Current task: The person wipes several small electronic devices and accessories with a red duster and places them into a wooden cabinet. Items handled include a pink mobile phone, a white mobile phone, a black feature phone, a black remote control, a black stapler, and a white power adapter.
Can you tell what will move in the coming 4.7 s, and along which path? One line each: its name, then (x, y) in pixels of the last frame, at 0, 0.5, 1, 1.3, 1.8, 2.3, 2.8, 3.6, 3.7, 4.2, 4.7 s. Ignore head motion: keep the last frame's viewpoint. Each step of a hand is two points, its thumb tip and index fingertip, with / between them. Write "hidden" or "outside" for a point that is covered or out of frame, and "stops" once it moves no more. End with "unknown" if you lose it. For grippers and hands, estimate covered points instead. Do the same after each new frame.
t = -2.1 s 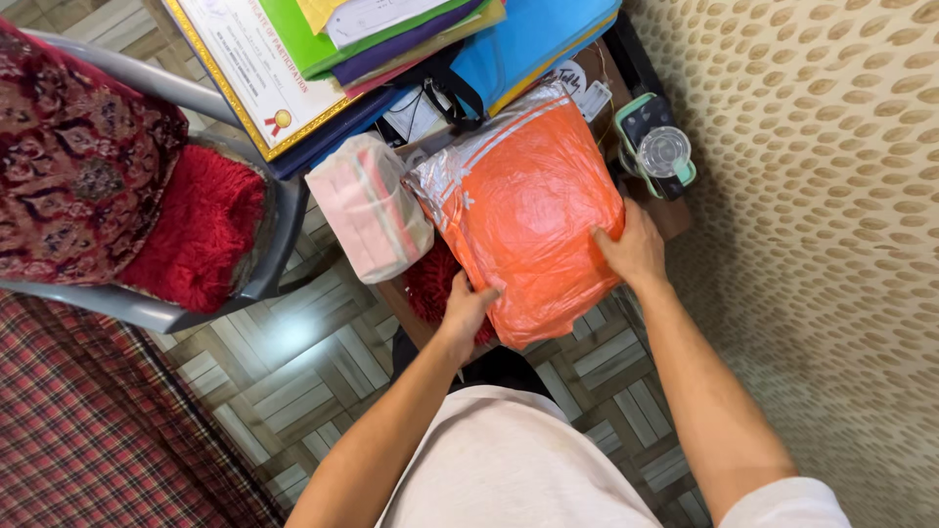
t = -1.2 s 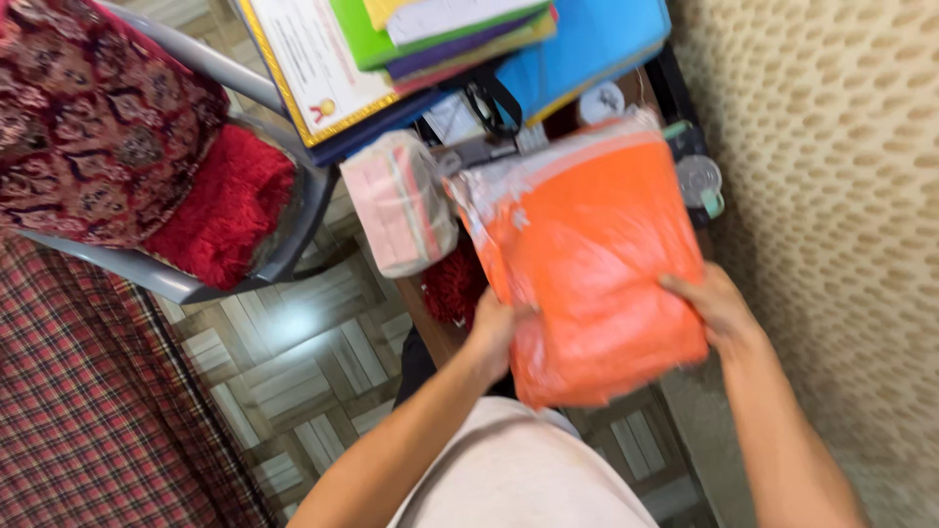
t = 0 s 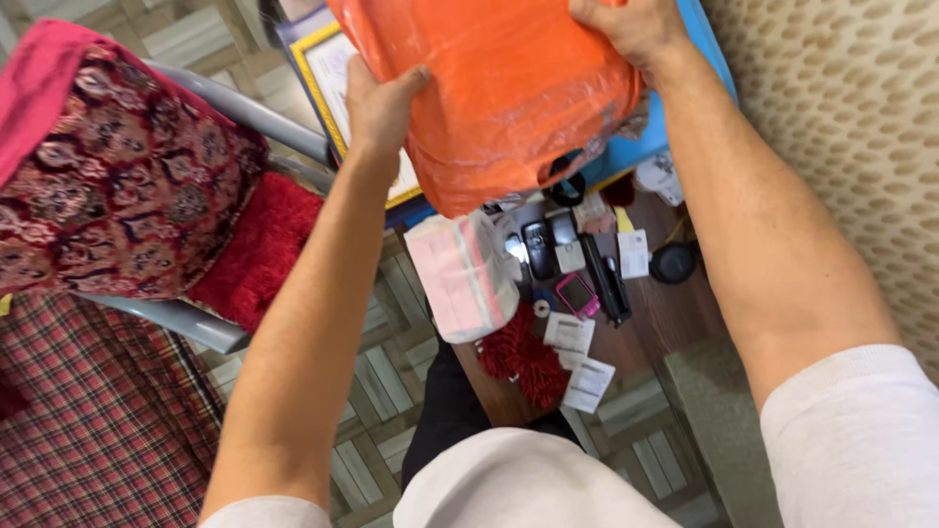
orange plastic bag: (506, 73) (534, 257) stops
red shaggy duster: (522, 356) (522, 356) (522, 356) (522, 356) (544, 361) (542, 350) (552, 394) (541, 375) (540, 372) (568, 399) (620, 397)
pink mobile phone: (578, 296) (578, 296) (578, 296) (578, 296) (578, 296) (578, 296) (578, 296) (572, 286) (583, 290) (536, 345) (512, 344)
left hand: (423, 73)/(393, 55) (438, 143)/(395, 105) (462, 360)/(463, 357) (470, 376)/(475, 366) (491, 371)/(497, 364) (500, 374)/(503, 360) (530, 397)/(527, 364) (525, 390)/(530, 349) (530, 382)/(529, 338) (531, 356)/(545, 330) (498, 351)/(543, 332)
right hand: (580, 17)/outside (663, 167)/(685, 143) (638, 359)/(641, 347) (525, 390)/(541, 345) (567, 345)/(561, 335) (562, 344)/(558, 331) (579, 401)/(571, 370) (572, 308)/(591, 282) (577, 307)/(600, 279) (554, 409)/(597, 347) (629, 389)/(632, 365)

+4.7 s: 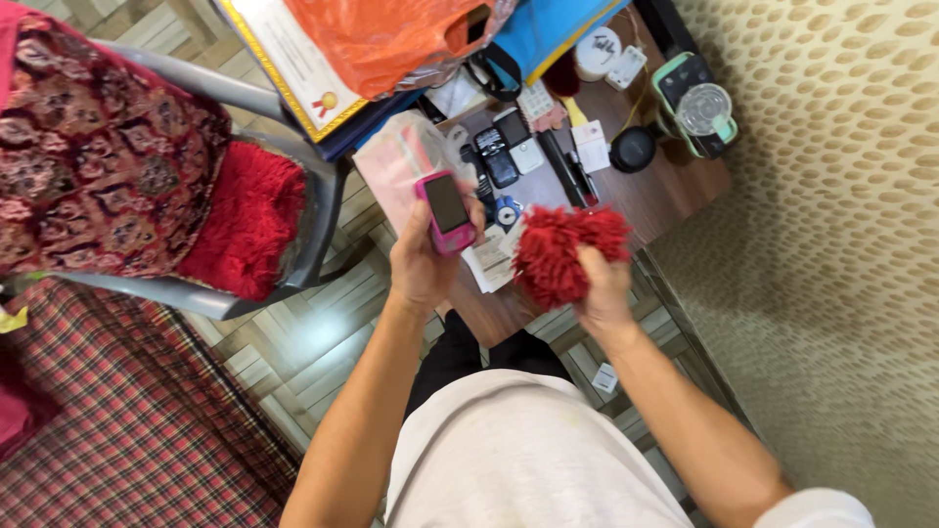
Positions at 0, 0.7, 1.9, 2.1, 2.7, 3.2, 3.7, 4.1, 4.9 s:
red shaggy duster: (566, 252) (500, 243) (525, 243) (537, 200) (494, 244) (536, 247) (541, 236) stops
pink mobile phone: (446, 211) (492, 184) (498, 267) (467, 215) (437, 190) (462, 244) (493, 271) (543, 292) (708, 428)
left hand: (417, 199)/(466, 183) (472, 186)/(508, 190) (510, 284)/(510, 234) (487, 218)/(489, 178) (424, 173)/(432, 146) (437, 216)/(479, 218) (476, 244)/(502, 249) (522, 262)/(547, 274) (685, 408)/(693, 415)
right hand: (577, 247)/(578, 224) (498, 254)/(503, 224) (530, 235)/(534, 215) (558, 190)/(565, 163) (486, 262)/(489, 230) (537, 258)/(544, 232) (491, 303)/(505, 233) (533, 321)/(559, 253) (705, 450)/(750, 439)

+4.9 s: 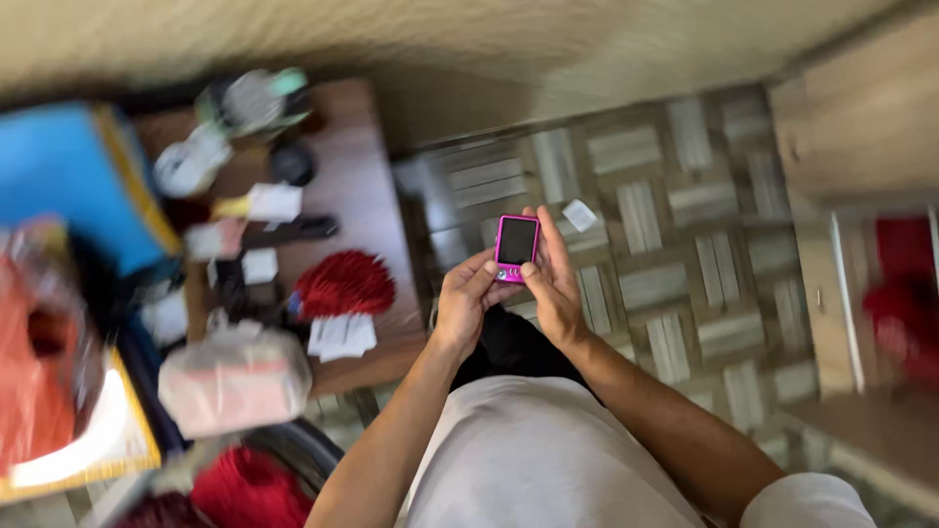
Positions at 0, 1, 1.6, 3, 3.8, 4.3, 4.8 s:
pink mobile phone: (515, 248) (933, 391) outside hidden outside outside outside
left hand: (492, 258)/(513, 246) (914, 392)/(914, 386) outside outside outside outside outside
right hand: (526, 265)/(542, 211) outside outside outside outside outside outside

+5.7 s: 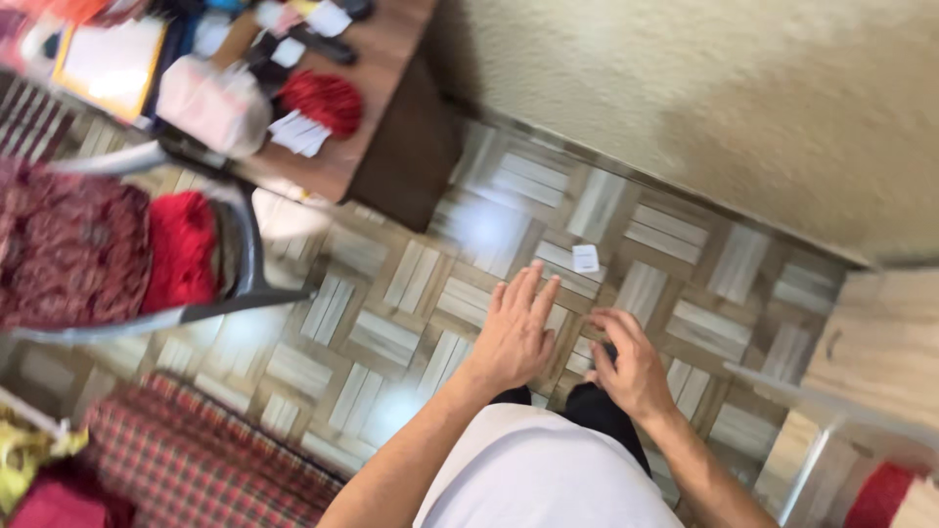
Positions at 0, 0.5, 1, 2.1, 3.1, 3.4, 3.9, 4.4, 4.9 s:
red shaggy duster: (323, 101) (323, 101) (323, 101) (323, 101) (317, 95) (294, 60) (253, 33) (246, 57) (264, 45)
white mobile phone: (282, 50) (282, 50) (282, 50) (276, 41) (243, 82) (264, 97) (230, 42) (196, 27) (198, 37)
left hand: (547, 335)/(552, 276) (416, 250)/(383, 202) (340, 182)/(302, 148) (251, 110)/(226, 96) (218, 82)/(233, 66) (246, 95)/(264, 88) (213, 36)/(236, 40) (173, 43)/(216, 29) (168, 29)/(185, 20)
right hand: (593, 343)/(589, 317) (446, 220)/(434, 202) (342, 127)/(342, 117) (286, 62)/(287, 32) (309, 98)/(286, 70) (276, 47)/(263, 23) (224, 5)/outside (227, 36)/(207, 17) (222, 13)/(221, 10)

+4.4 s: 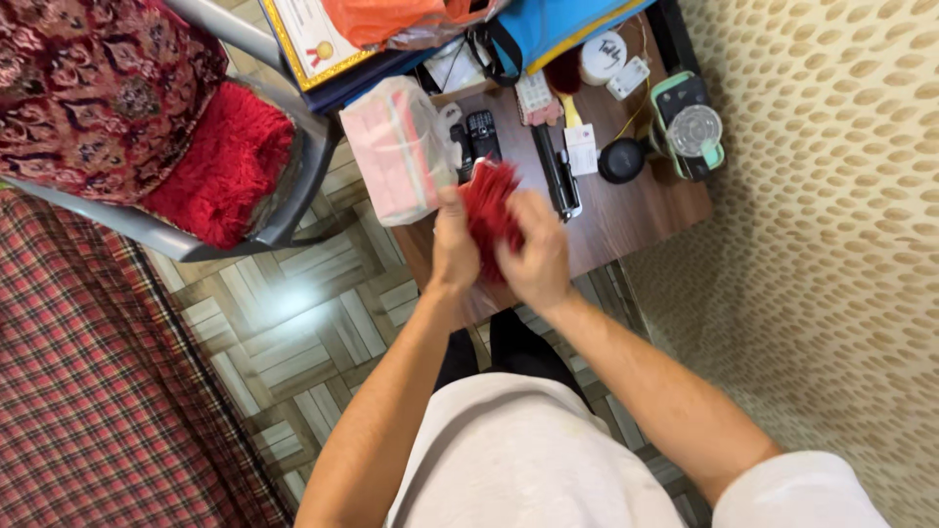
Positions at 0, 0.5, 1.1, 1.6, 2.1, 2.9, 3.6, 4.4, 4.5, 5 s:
red shaggy duster: (491, 213) (511, 184) (505, 190) (531, 195) (536, 242) (538, 224) (538, 224) (538, 224) (538, 224) hidden
white mobile phone: (477, 172) (471, 187) (469, 177) (463, 193) (422, 208) (445, 255) (550, 246) (654, 463) (661, 521) outside
left hand: (444, 197)/(495, 192) (452, 177)/(473, 161) (448, 173)/(478, 153) (466, 171)/(463, 160) (426, 179)/(420, 177) (431, 239)/(458, 215) (522, 250)/(530, 242) (616, 409)/(614, 409) (622, 453)/(628, 447) outside
right hand: (507, 240)/(505, 208) (514, 176)/(513, 159) (511, 211)/(515, 183) (536, 202)/(539, 170) (541, 240)/(543, 215) (502, 261)/(518, 222) (539, 276)/(557, 241) (620, 467)/(675, 466) (623, 521)/(678, 527) outside

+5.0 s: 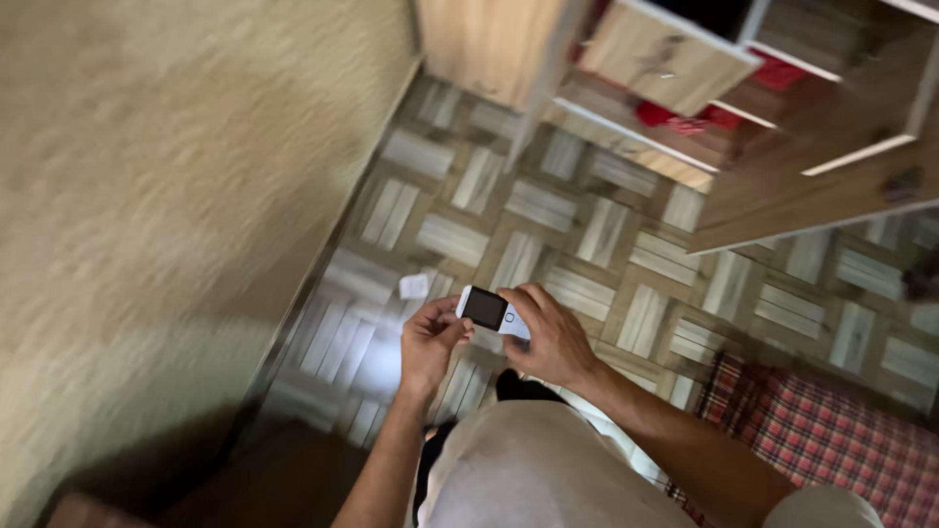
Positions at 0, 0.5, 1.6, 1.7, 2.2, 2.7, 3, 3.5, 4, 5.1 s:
white mobile phone: (494, 312) (640, 190) (720, 1) (702, 11) (659, 46) (652, 39) (663, 41) (663, 41) (663, 41) hidden
left hand: (468, 322)/(465, 300) (608, 195)/(608, 183) outside outside outside (650, 24)/(656, 33) (655, 38)/(643, 51) (671, 26)/(656, 15) (696, 28)/outside (508, 372)/(440, 383)
right hand: (508, 336)/(500, 290) (647, 212)/(666, 169) (725, 22)/outside (710, 30)/(714, 6) (673, 58)/(669, 56) (664, 53)/(662, 48) (657, 61)/(654, 66) (681, 45)/(667, 32) (723, 40)/(725, 15) (509, 325)/(472, 317)

